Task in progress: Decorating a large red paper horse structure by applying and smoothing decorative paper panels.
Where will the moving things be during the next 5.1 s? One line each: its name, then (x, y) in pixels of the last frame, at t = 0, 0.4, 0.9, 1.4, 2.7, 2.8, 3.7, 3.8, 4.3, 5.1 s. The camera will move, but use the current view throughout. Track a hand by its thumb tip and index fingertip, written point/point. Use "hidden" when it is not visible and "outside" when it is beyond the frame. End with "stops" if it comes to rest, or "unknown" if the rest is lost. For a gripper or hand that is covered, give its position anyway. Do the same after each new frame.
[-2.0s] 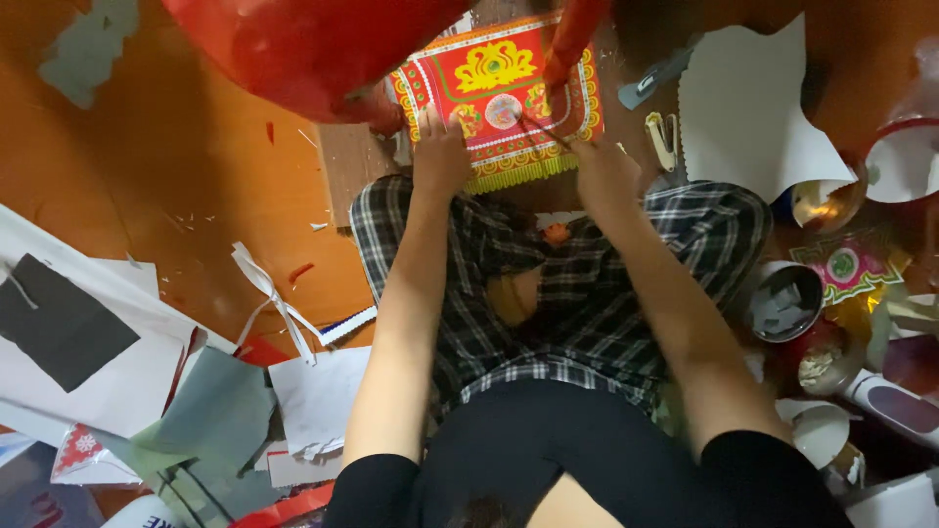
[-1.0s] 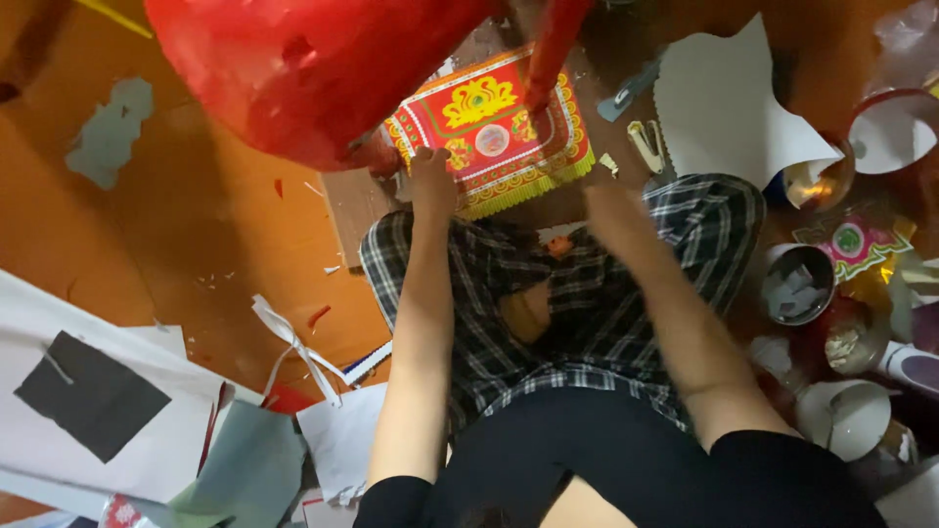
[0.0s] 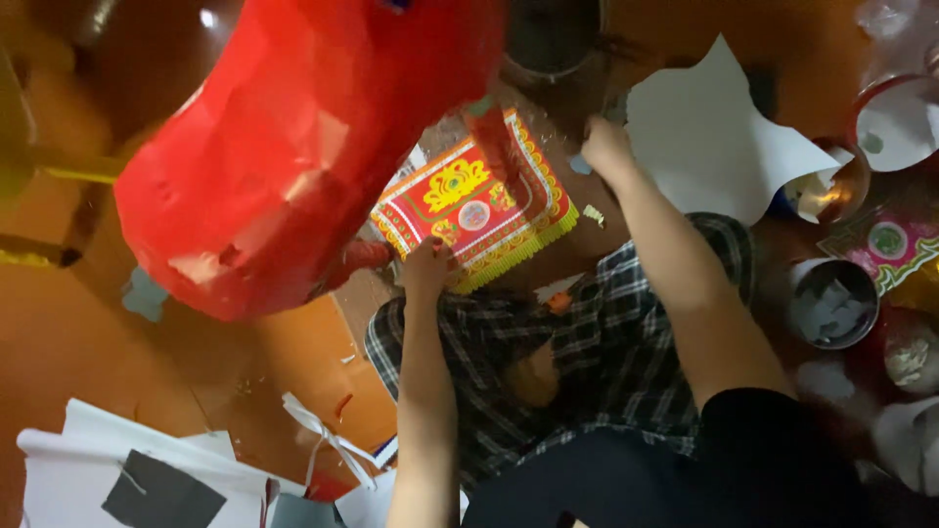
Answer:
grey paper cutout strip: (585, 157) (585, 157) (596, 157) (560, 227) (415, 320) (434, 347) (450, 313) (452, 306) (498, 289) (488, 297)
left hand: (447, 246)/(442, 244) (442, 244)/(438, 240) (442, 250)/(437, 246) (456, 249)/(451, 245) (450, 259)/(442, 262) (447, 256)/(439, 258) (454, 278)/(458, 263) (460, 279)/(461, 268) (460, 277)/(464, 265) (492, 289)/(487, 274)
right hand: (586, 139)/(589, 133) (611, 119)/(621, 129) (612, 125)/(614, 126) (533, 207)/(551, 181) (464, 269)/(459, 249) (455, 289)/(449, 272) (493, 295)/(491, 285) (490, 293)/(487, 266) (496, 274)/(500, 271) (495, 290)/(491, 280)

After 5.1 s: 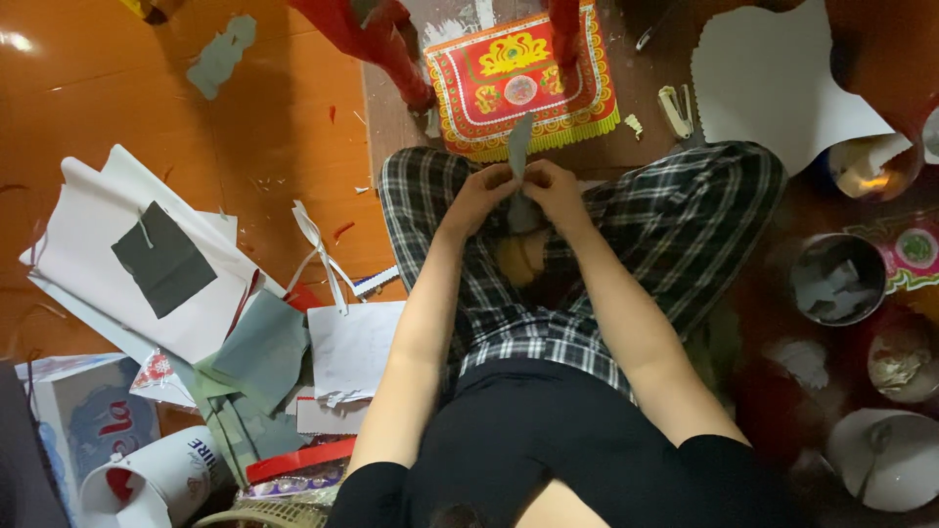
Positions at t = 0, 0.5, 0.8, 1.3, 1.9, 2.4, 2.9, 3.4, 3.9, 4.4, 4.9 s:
grey paper cutout strip: (519, 170) (523, 178) (523, 167) (518, 173) (515, 179) (524, 194) (530, 194) (544, 196) (522, 172) (531, 160) (525, 154)
left hand: (521, 181)/(520, 166) (521, 185)/(514, 171) (523, 180)/(520, 166) (524, 160)/(510, 150) (517, 145)/(508, 136) (517, 143)/(504, 141) (524, 141)/(512, 142) (537, 179)/(528, 172) (520, 143)/(501, 138) (535, 152)/(519, 148) (527, 138)/(516, 104)
right hand: (523, 185)/(523, 174) (531, 181)/(531, 169) (538, 173)/(538, 157) (536, 188)/(532, 169) (520, 203)/(528, 184) (529, 201)/(531, 189) (532, 170)/(536, 167) (547, 163)/(552, 157) (525, 171)/(532, 168) (521, 167)/(528, 163) (526, 166)/(528, 158)

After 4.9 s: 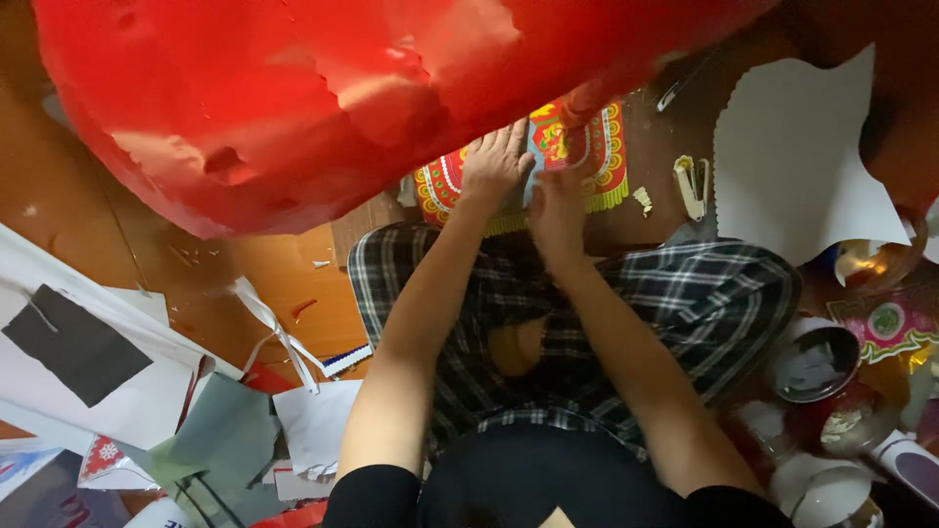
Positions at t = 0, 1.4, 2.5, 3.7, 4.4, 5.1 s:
red and yellow fringed paper panel: (543, 158) (548, 124) (488, 468) (439, 190) (487, 165) (506, 142)
grey paper cutout strip: (530, 164) (533, 85) (499, 297) (487, 80) (486, 94) (488, 100)
left hand: (536, 151)/(526, 111) (456, 225)/(444, 206) (432, 255)/(441, 246) (250, 189)/(253, 199) (451, 51)/outside outside
right hand: (534, 183)/(536, 174) (495, 149)/(511, 144) (498, 269)/(479, 238) outside outside outside

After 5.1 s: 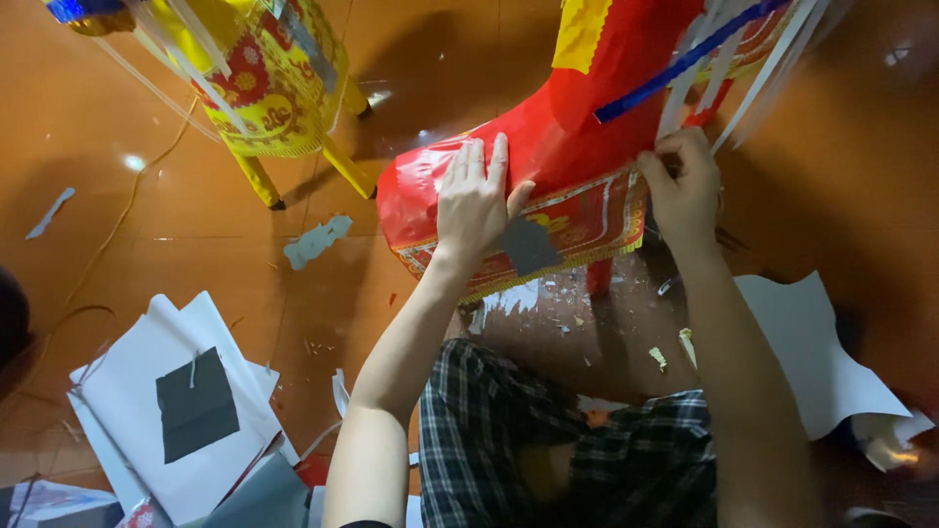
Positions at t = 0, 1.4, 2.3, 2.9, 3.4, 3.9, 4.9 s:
red and yellow fringed paper panel: (536, 235) (519, 249) (528, 245) stops
grey paper cutout strip: (530, 245) (529, 247) (547, 264) stops
pink floral paper ornament with white back: hidden hidden (888, 524) (888, 524) (918, 518) outside (538, 370)
left hand: (532, 182)/(502, 136) (417, 244)/(376, 168) (501, 376)/(505, 369) (502, 378)/(505, 370) (503, 382)/(504, 371) (500, 369)/(503, 360) (529, 372)/(523, 352)
right hand: (645, 148)/(655, 158) (541, 193)/(514, 153) (668, 457)/(669, 455) outside outside outside (562, 361)/(565, 354)

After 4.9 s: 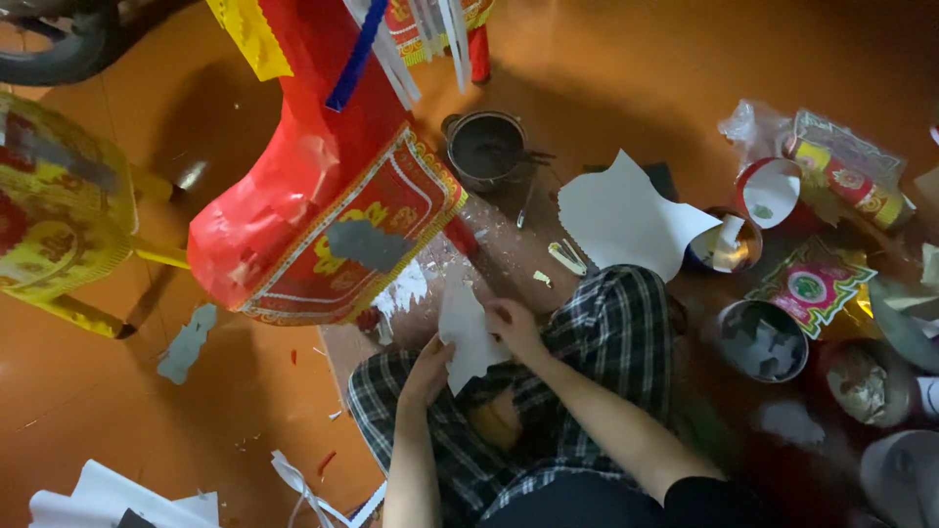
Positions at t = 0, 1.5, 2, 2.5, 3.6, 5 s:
thin glue brush: (536, 160) hidden hidden (502, 169) (474, 259) (514, 273)
pink floral paper ornament with white back: (467, 334) (443, 302) (460, 305) (451, 288) (448, 277) (440, 271)
left hand: (459, 341)/(450, 326) (433, 323)/(418, 316) (448, 328)/(429, 295) (443, 311)/(442, 283) (442, 297)/(426, 279) (446, 301)/(442, 299)
right hand: (481, 315)/(483, 307) (497, 301)/(496, 304) (525, 172)/(525, 166) (516, 179)/(519, 188) (526, 269)/(511, 262) (555, 250)/(544, 256)

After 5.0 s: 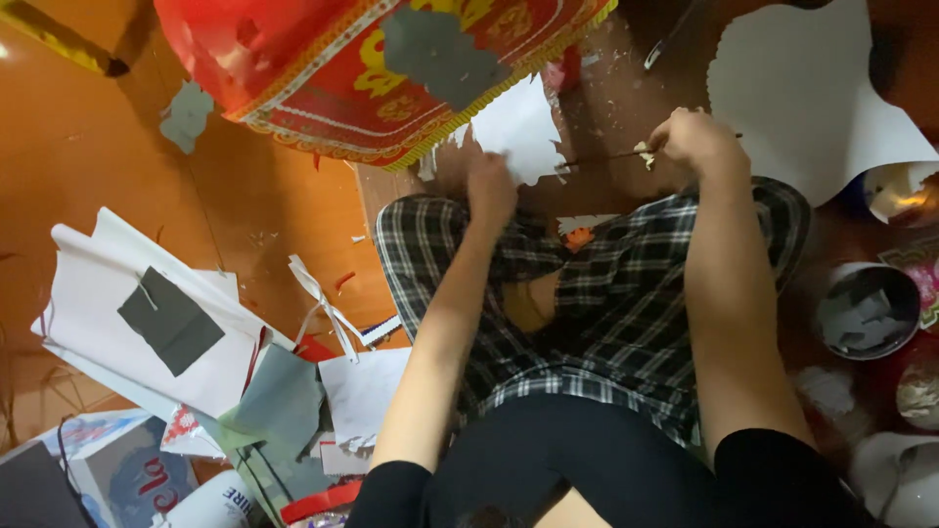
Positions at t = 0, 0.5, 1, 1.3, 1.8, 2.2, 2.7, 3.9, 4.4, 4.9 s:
thin glue brush: (605, 158) (586, 135) (559, 139) (532, 110) (572, 92) (562, 88) (636, 138) hidden hidden hidden
pink floral paper ornament with white back: (518, 129) (523, 129) (529, 118) (529, 121) (539, 119) (523, 110) (509, 110) (532, 126) (545, 156) (387, 87)
left hand: (512, 168)/(508, 164) (560, 211)/(556, 177) (568, 203)/(553, 165) (575, 204)/(556, 167) (576, 201)/(559, 165) (570, 189)/(549, 154) (539, 169)/(536, 132) (535, 169)/(537, 168) (509, 172)/(499, 144) (318, 86)/(309, 76)
right hand: (667, 147)/(648, 147) (637, 152)/(636, 151) (614, 138)/(596, 133) (558, 140)/(535, 111) (582, 129)/(579, 93) (568, 110)/(574, 112) (652, 161)/(650, 138) (649, 84)/(660, 78) (552, 159)/(550, 151) outside

